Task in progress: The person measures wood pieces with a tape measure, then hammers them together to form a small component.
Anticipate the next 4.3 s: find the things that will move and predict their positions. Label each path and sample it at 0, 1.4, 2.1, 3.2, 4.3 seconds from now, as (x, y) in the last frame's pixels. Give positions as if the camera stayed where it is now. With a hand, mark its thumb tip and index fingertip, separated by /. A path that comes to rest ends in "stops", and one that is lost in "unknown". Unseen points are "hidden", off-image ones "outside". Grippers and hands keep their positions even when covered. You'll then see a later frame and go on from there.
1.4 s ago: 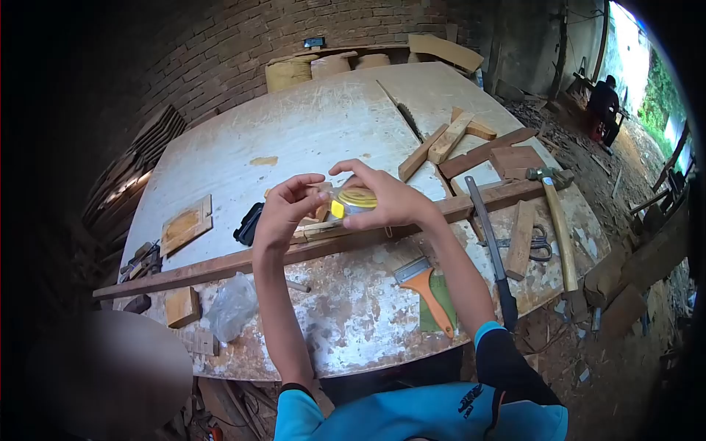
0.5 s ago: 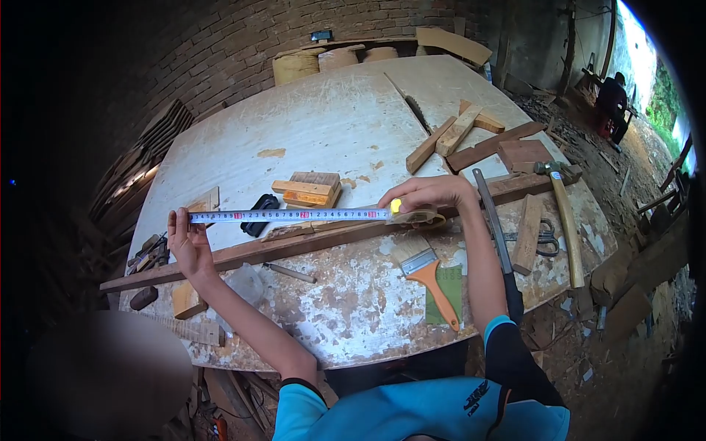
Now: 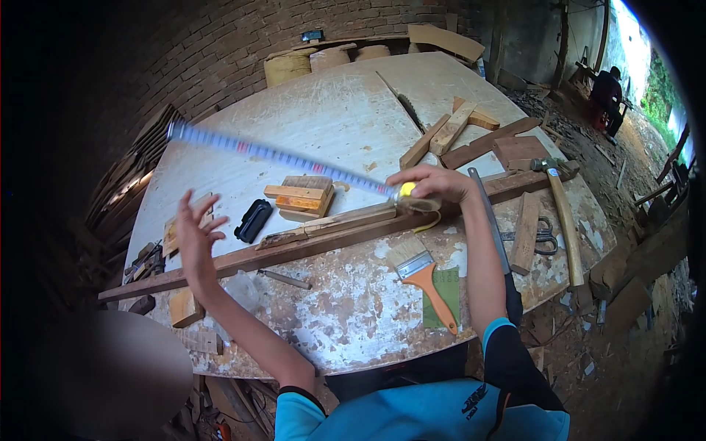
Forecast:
yellow tape measure: (418, 200) (402, 252) (387, 273) (384, 281) (381, 284)
notched pale wood strip: (329, 225) (280, 188) (268, 192) (254, 201) (268, 201)
left hand: (184, 201)/(194, 191) (264, 174)/(282, 162) (255, 176)/(280, 171) (241, 180)/(267, 169) (251, 174)/(272, 170)
right hand: (414, 196)/(386, 185) (398, 223)/(375, 224) (375, 256)/(359, 250) (372, 263)/(353, 259) (368, 264)/(351, 262)

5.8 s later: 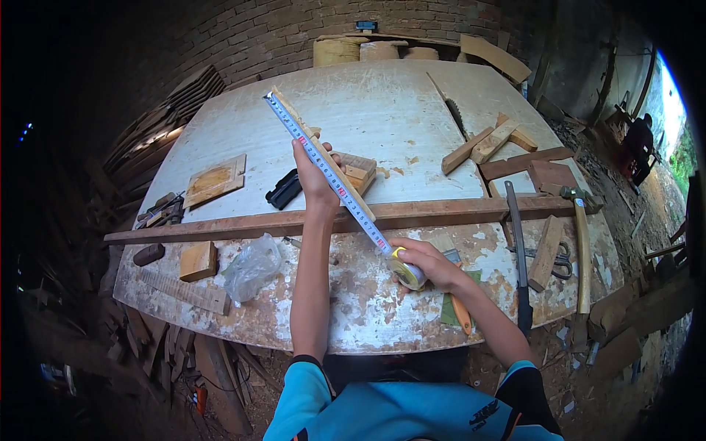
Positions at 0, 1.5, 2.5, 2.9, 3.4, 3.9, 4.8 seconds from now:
yellow tape measure: (408, 271) (478, 249) (422, 263) (421, 266) stops
notched pale wood strip: (324, 154) (294, 162) (323, 149) stops
left hand: (292, 142)/(319, 135) (273, 137)/(295, 138) (303, 134)/(323, 128) (302, 133)/(319, 128) (302, 130)/(320, 126) stops
right hand: (399, 253)/(385, 243) (474, 240)/(457, 230) (416, 248)/(400, 235) (413, 251)/(394, 238) (417, 248)/(391, 242) (420, 245)/(389, 248) (419, 248)/(389, 250)

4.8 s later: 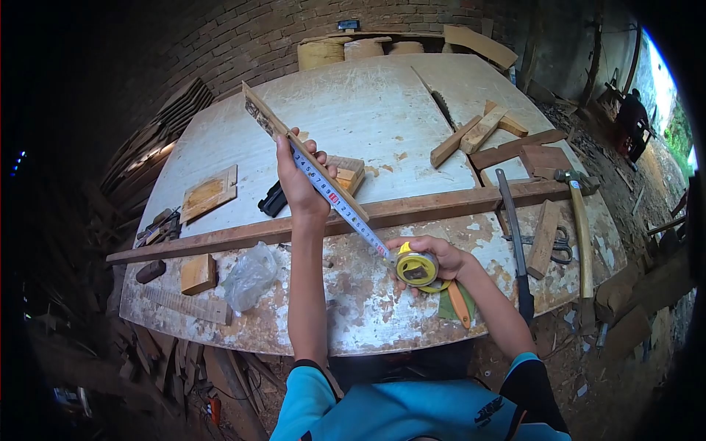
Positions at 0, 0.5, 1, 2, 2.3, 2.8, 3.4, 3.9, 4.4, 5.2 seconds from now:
yellow tape measure: (416, 267) (425, 253) (430, 251) (470, 232) (416, 180) (414, 188) (431, 194) (418, 184) (421, 182) (441, 188)
notched pale wood strip: (307, 151) (312, 160) (313, 161) (351, 161) (364, 160) (365, 158) (360, 158) (383, 165) (388, 162) (348, 146)
left hand: (276, 137)/(298, 131) (299, 145)/(313, 137) (296, 148)/(316, 144) (341, 153)/(356, 152) (358, 151)/(366, 145) (358, 156)/(366, 148) (350, 153)/(371, 155) (372, 157)/(389, 167) (382, 160)/(393, 167) (351, 156)/(356, 154)
right hand: (410, 245)/(381, 249) (420, 235)/(395, 231) (428, 230)/(399, 228) (464, 217)/(447, 208) (405, 166)/(401, 156) (404, 174)/(387, 171) (419, 176)/(401, 183) (412, 167)/(400, 154) (413, 166)/(404, 147) (431, 180)/(412, 166)

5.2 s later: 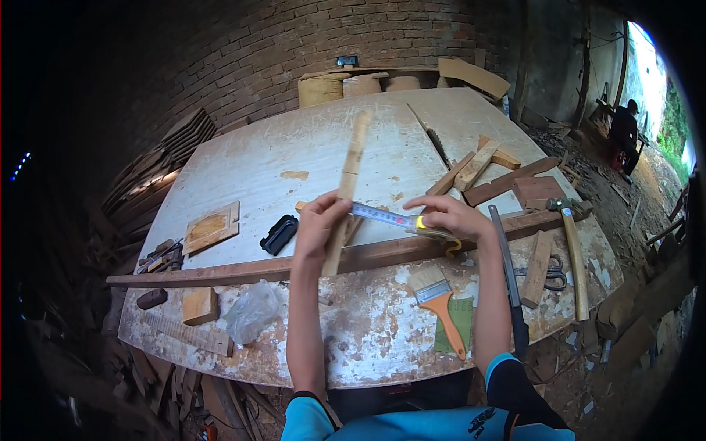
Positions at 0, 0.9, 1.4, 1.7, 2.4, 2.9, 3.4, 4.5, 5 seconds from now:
yellow tape measure: (434, 229) (421, 229) (420, 224) (413, 241) (373, 258) (374, 263) (375, 262) (351, 278) (354, 278)
notched pale wood strip: (346, 192) (389, 205) (383, 201) (349, 202) (304, 220) (302, 218) (302, 219) (281, 224) (280, 224)
left hand: (349, 201)/(353, 198) (382, 207)/(402, 204) (386, 206)/(392, 208) (349, 202)/(356, 200) (284, 200)/(294, 198) (286, 202)/(293, 203) (290, 201)/(293, 203) (266, 209)/(270, 210) (264, 210)/(269, 211)
right hand: (424, 223)/(407, 209) (418, 221)/(404, 196) (412, 220)/(399, 198) (401, 232)/(382, 224) (362, 242)/(338, 240) (359, 254)/(338, 246) (363, 255)/(340, 249) (338, 261)/(315, 261) (339, 261)/(316, 259)

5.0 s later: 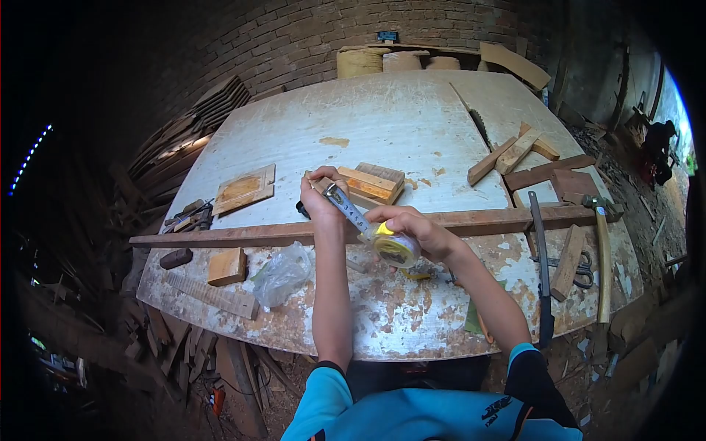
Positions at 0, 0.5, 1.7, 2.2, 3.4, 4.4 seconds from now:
yellow tape measure: (396, 246) (400, 231) (450, 201) (457, 200) stops
notched pale wood strip: (323, 185) (321, 191) (365, 161) (400, 175) (534, 167) (530, 163)
left hand: (307, 170)/(313, 172) (292, 175)/(302, 177) (345, 146)/(373, 135) (394, 143)/(405, 145) (237, 168)/(244, 157) (351, 285)/(349, 275)
right hand: (388, 225)/(361, 222) (400, 205)/(376, 191) (447, 200)/(451, 192) (424, 190)/(425, 176) (528, 169)/(530, 165) (594, 235)/(604, 228)

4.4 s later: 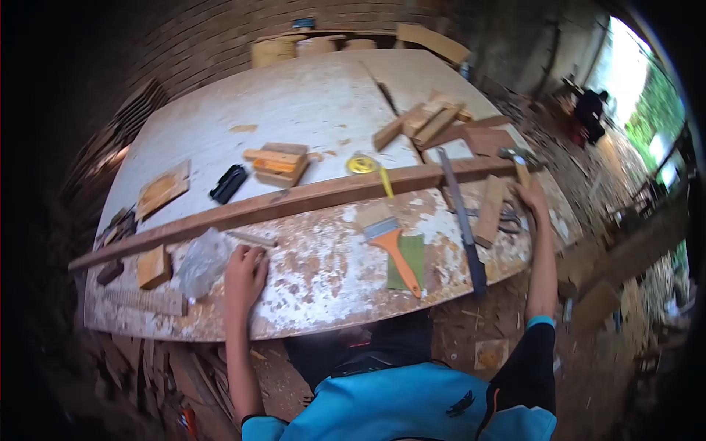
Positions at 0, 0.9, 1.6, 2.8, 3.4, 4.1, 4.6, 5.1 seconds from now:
claw hammer with wooden handle: (529, 193) (417, 281) (445, 243) (399, 265) (408, 279) (422, 287) (423, 271) (392, 249)
stacked wooden block assembly: (279, 164) (285, 156) (353, 239) (349, 243) (344, 244) (323, 253) (340, 221) (343, 224)
left hand: (265, 261)/(262, 251) (296, 173)/(270, 144) (347, 281)/(335, 216) (347, 281)/(333, 216) (349, 282)/(338, 219) (344, 289)/(308, 237) (344, 245)/(309, 198) (341, 246)/(316, 198)
right hand: (516, 185)/(527, 178) (403, 273)/(388, 248) (436, 225)/(435, 202) (361, 255)/(370, 243) (366, 247)/(375, 241) (398, 253)/(397, 257) (387, 225)/(389, 237) (350, 202)/(359, 210)

